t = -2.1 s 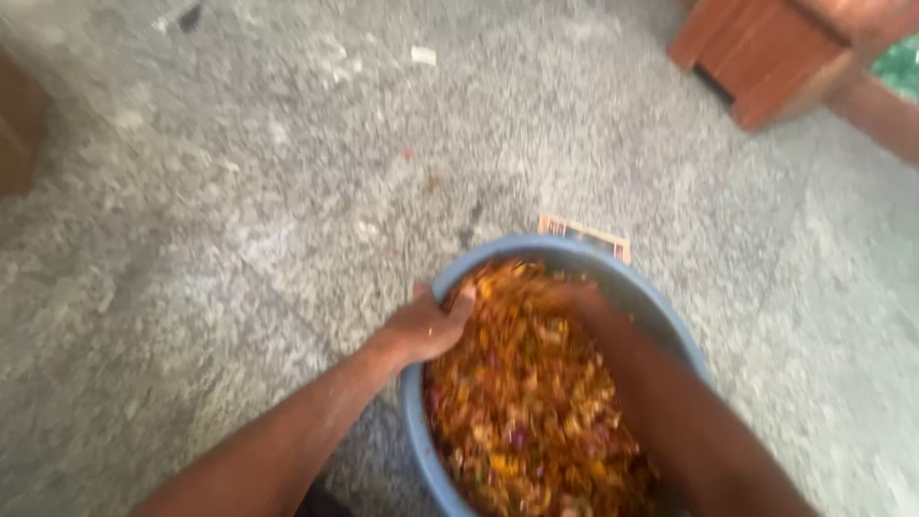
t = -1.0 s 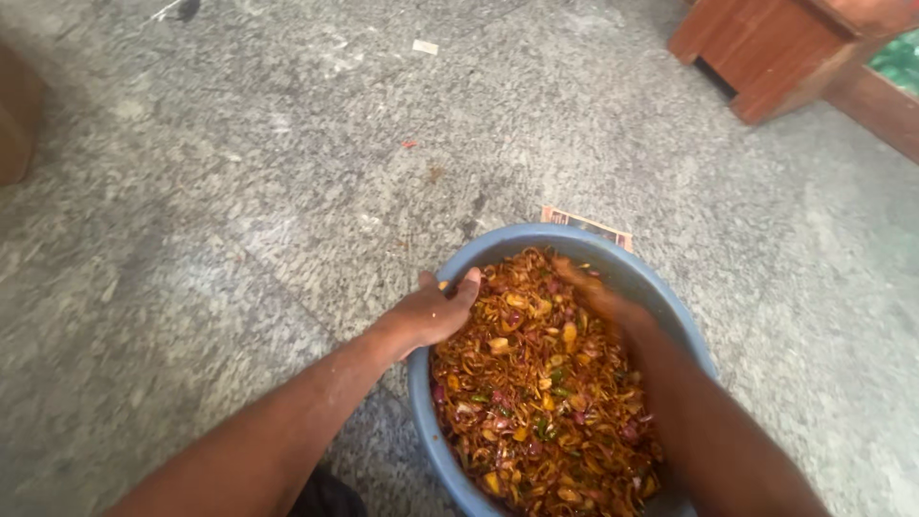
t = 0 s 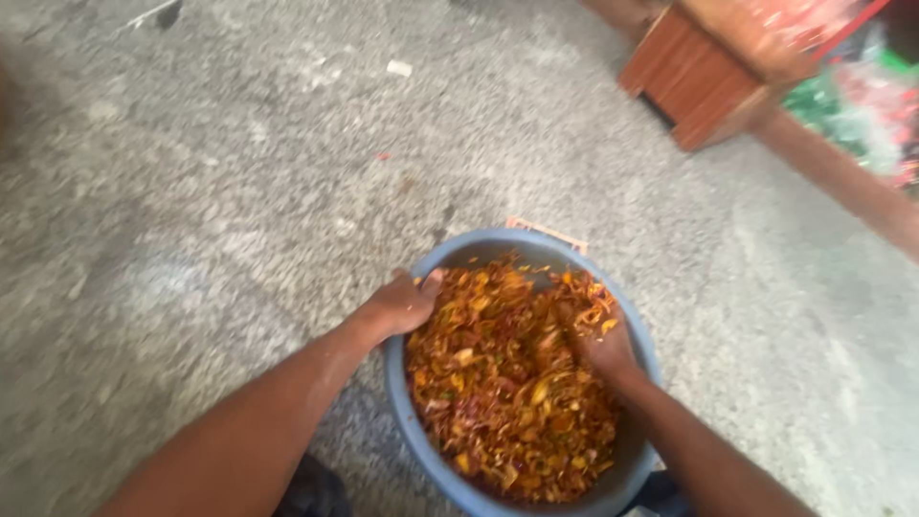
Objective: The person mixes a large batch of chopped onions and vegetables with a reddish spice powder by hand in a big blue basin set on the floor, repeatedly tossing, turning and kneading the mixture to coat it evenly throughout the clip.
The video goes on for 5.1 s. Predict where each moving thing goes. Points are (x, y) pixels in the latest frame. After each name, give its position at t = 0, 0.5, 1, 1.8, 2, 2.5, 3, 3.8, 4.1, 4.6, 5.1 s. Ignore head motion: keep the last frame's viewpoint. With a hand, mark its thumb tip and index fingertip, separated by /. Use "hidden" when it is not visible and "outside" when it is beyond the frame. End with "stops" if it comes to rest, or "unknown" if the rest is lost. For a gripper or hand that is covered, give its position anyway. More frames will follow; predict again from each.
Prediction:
left hand: (443, 268)/(399, 269) (434, 259)/(406, 273) (436, 269)/(403, 277) (442, 267)/(408, 277) (441, 266)/(412, 285) (435, 269)/(402, 275) (440, 270)/(406, 277) (438, 267)/(401, 268) (438, 280)/(395, 277) (431, 267)/(410, 305) (438, 273)/(417, 303)
right hand: (558, 309)/(576, 283) (442, 265)/(445, 265) (513, 351)/(517, 313) (570, 371)/(554, 339) (522, 250)/(517, 254) (489, 435)/(470, 396) (578, 303)/(574, 290) (444, 388)/(452, 373) (517, 375)/(541, 374) (557, 315)/(549, 293) (490, 299)/(488, 270)

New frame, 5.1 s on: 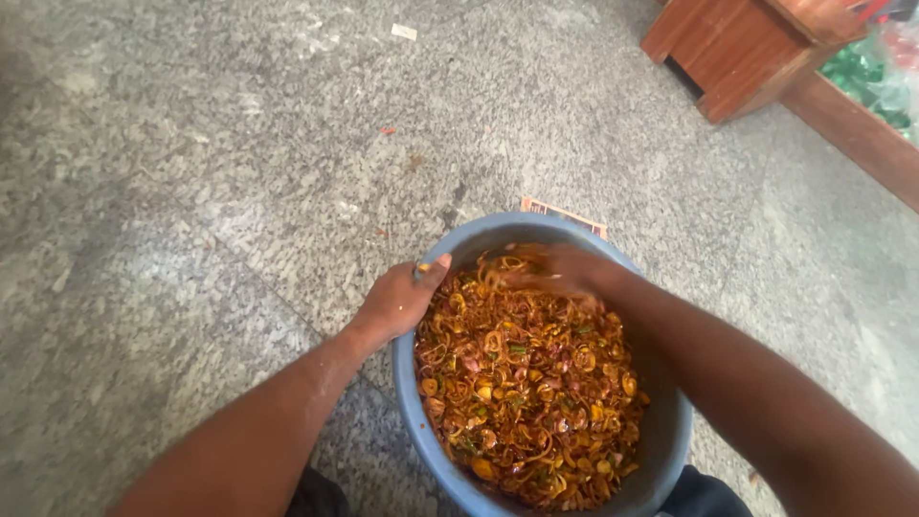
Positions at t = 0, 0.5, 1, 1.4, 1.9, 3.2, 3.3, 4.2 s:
large blue plastic basin: (543, 373) (529, 370) (513, 365) (523, 371) (522, 367) (512, 366) (520, 372) (531, 375)
spiced chopped onion and vegetable mixture: (527, 382) (520, 376) (507, 375) (514, 381) (507, 376) (505, 363) (503, 371) (519, 380)
left hand: (448, 260)/(426, 290) (426, 267)/(399, 311) (395, 276)/(383, 297) (384, 327)/(383, 328) (453, 230)/(415, 235) (422, 289)/(395, 297) (422, 284)/(392, 290) (438, 295)/(394, 285)
right hand: (504, 287)/(501, 255) (555, 289)/(556, 284) (584, 340)/(574, 319) (585, 379)/(577, 351) (523, 368)/(518, 342) (508, 276)/(519, 272) (484, 280)/(498, 272) (574, 398)/(555, 329)

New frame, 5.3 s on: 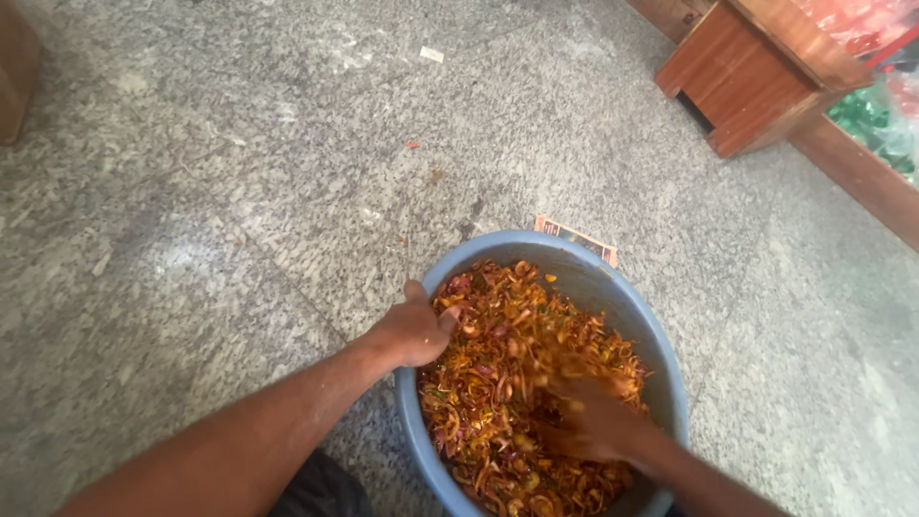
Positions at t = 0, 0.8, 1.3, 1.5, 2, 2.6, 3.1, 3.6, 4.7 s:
large blue plastic basin: (543, 388) (537, 392) (510, 339) (507, 340) (524, 393) (527, 397) (532, 389) stops
spiced chopped onion and vegetable mixture: (527, 391) (517, 411) (505, 330) (502, 334) (510, 395) (519, 403) (525, 397) (517, 400) (522, 385)
left hand: (454, 310)/(411, 294) (442, 307)/(393, 300) (456, 292)/(459, 276) (445, 284)/(434, 275) (423, 283)/(380, 277) (436, 287)/(389, 275) (451, 284)/(403, 282) (449, 295)/(394, 285) (445, 268)/(414, 283)
right hand: (548, 423)/(539, 380) (555, 456)/(549, 405) (542, 357)/(547, 326) (544, 370)/(541, 338) (441, 416)/(448, 409) (572, 321)/(570, 295) (593, 320)/(614, 324) (510, 443)/(520, 417) (524, 285)/(524, 281)

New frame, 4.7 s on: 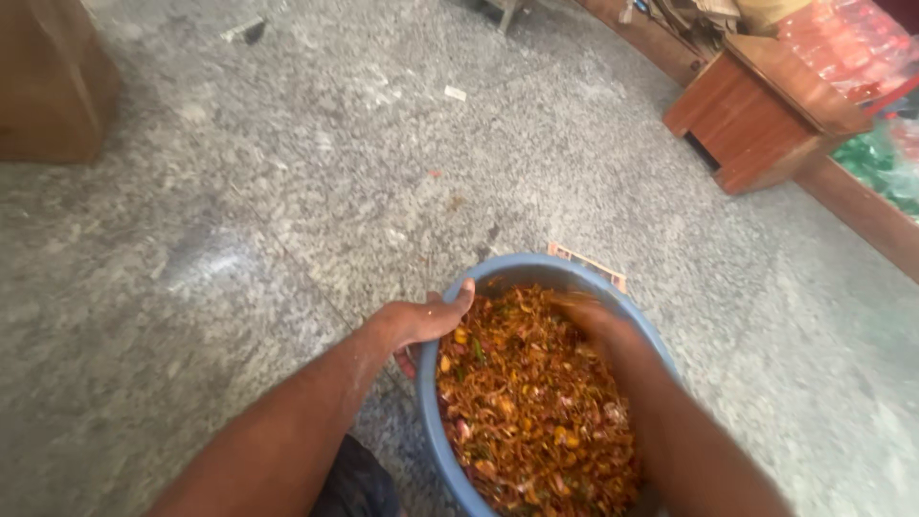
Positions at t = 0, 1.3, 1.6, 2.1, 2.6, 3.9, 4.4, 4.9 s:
spiced chopped onion and vegetable mixture: (537, 402) (543, 402) (546, 402) (538, 413) (537, 411) (530, 411) (523, 408) (524, 422)
left hand: (471, 285)/(440, 300) (477, 292)/(441, 301) (476, 294)/(441, 304) (475, 302)/(438, 303) (474, 306)/(431, 298) (438, 313)/(416, 330) (444, 322)/(410, 339) (457, 321)/(414, 339)
right hand: (541, 306)/(540, 303) (623, 346)/(603, 342) (577, 316)/(563, 312) (529, 480)/(505, 424) (563, 355)/(559, 346) (584, 336)/(581, 338) (566, 313)/(568, 327) (524, 475)/(548, 449)

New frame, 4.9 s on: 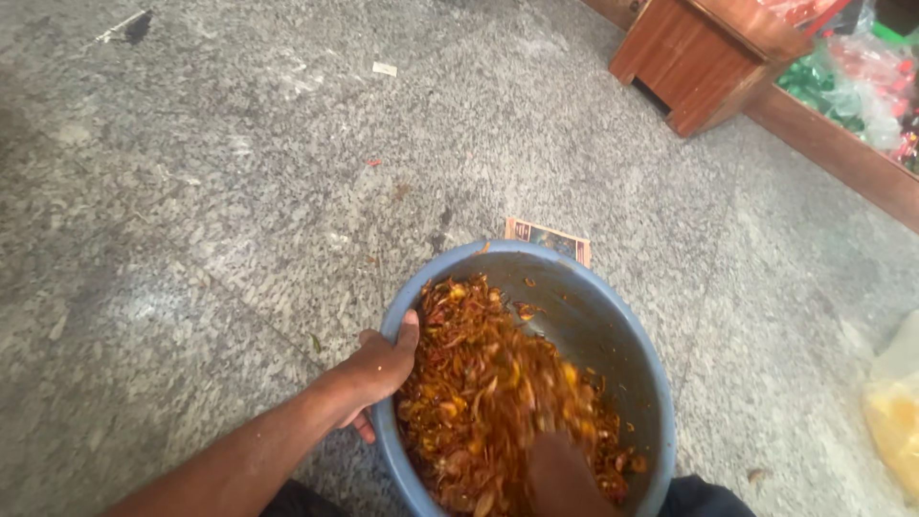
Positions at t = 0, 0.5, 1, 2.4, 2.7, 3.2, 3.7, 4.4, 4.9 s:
spiced chopped onion and vegetable mixture: (505, 405) (518, 389) (501, 385) (502, 397) (510, 399) (520, 391) (497, 397) (510, 388) (508, 390)
left hand: (413, 320)/(374, 344) (422, 318)/(384, 344) (417, 313)/(379, 345) (413, 285)/(418, 354) (416, 293)/(412, 344) (422, 295)/(402, 332) (413, 290)/(401, 332) (406, 279)/(377, 294) (475, 231)/(449, 221)
right hand: (512, 459)/(533, 428) (577, 354)/(577, 334) (523, 381)/(523, 351) (439, 306)/(451, 306) (535, 425)/(534, 397) (579, 320)/(582, 315) (455, 275)/(452, 281) (541, 322)/(542, 300) (565, 384)/(560, 358)

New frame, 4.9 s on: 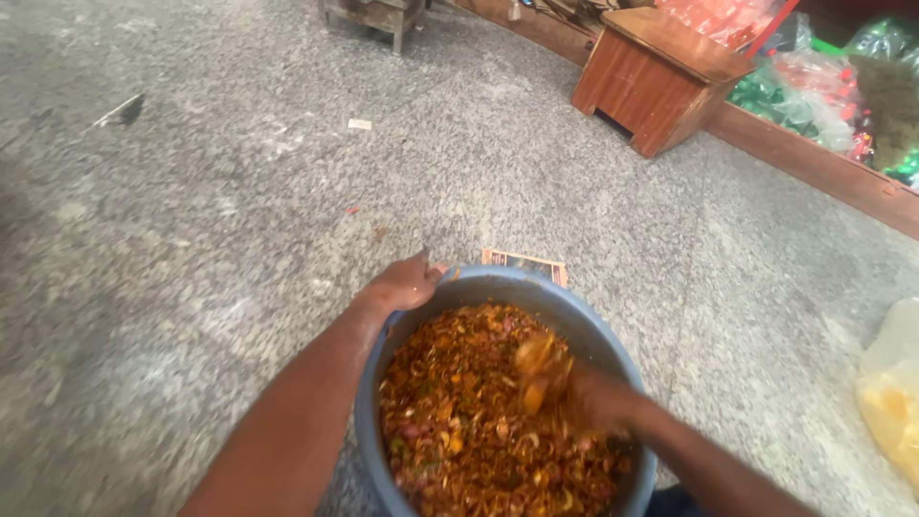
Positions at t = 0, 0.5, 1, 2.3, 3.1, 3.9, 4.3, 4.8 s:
large blue plastic basin: (504, 411) (486, 393) (486, 383) (500, 398) (504, 398) (503, 405) (505, 398) (506, 396)
spiced chopped onion and vegetable mixture: (498, 416) (475, 401) (478, 383) (494, 403) (494, 417) (495, 407) (492, 400) (484, 399)
left hand: (451, 264)/(427, 257) (399, 263)/(378, 312) (485, 455)/(463, 484) (403, 343)/(356, 350) (406, 340)/(349, 345) (412, 342)/(360, 352) (412, 341)/(353, 341) (406, 334)/(366, 347)
right hand: (552, 405)/(547, 380) (539, 405)/(535, 374) (500, 372)/(493, 345) (501, 402)/(505, 389) (506, 398)/(504, 363) (558, 358)/(569, 372) (550, 317)/(527, 356) (449, 338)/(462, 308)

